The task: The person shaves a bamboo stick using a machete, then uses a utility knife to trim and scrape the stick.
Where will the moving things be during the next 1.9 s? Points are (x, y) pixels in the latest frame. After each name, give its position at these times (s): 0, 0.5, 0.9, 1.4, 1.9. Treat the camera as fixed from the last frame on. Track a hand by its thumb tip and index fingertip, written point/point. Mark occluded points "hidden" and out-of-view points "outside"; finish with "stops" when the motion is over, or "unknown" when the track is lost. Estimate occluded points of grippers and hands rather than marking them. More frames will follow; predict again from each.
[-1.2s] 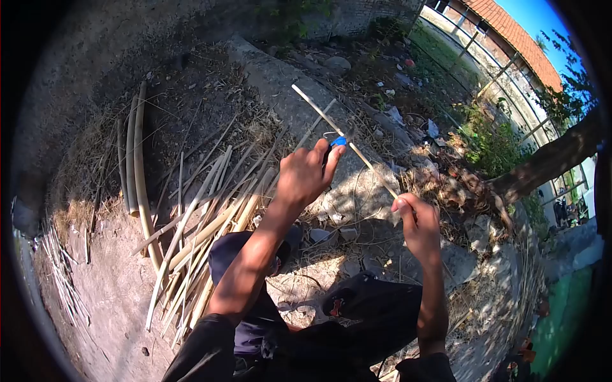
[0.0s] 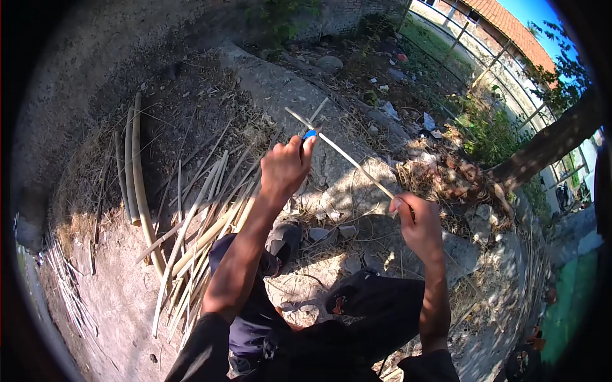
thin bamboo stick: (344, 155) (343, 163) (365, 144) (344, 154) (331, 153)
blue utility knife: (309, 136) (321, 144) (298, 133) (263, 118) (250, 115)
left hand: (313, 142)/(298, 150) (321, 150)/(306, 155) (300, 134)/(289, 148) (297, 122)/(277, 120) (281, 118)/(264, 126)
right hand: (399, 200)/(395, 209) (398, 202)/(395, 207) (422, 196)/(416, 205) (407, 201)/(401, 207) (392, 204)/(388, 205)

